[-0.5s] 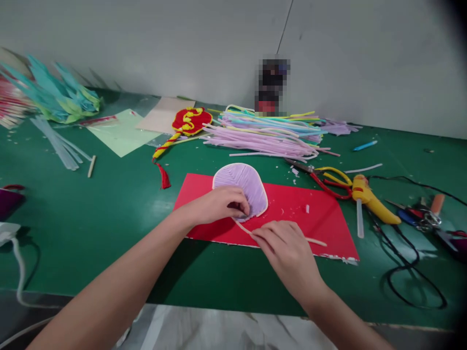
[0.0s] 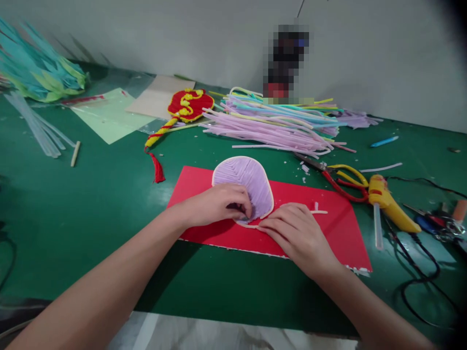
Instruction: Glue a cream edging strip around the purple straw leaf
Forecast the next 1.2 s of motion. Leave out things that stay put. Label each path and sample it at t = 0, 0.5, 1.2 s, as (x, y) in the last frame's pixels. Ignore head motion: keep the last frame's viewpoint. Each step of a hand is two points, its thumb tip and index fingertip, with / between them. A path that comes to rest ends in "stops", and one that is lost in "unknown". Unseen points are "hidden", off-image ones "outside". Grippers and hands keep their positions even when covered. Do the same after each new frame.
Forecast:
left hand: (247, 216)/(250, 222) (246, 215)/(249, 220) (244, 227)/(251, 221)
right hand: (265, 227)/(260, 227) (262, 218)/(259, 215) (261, 217)/(258, 215)

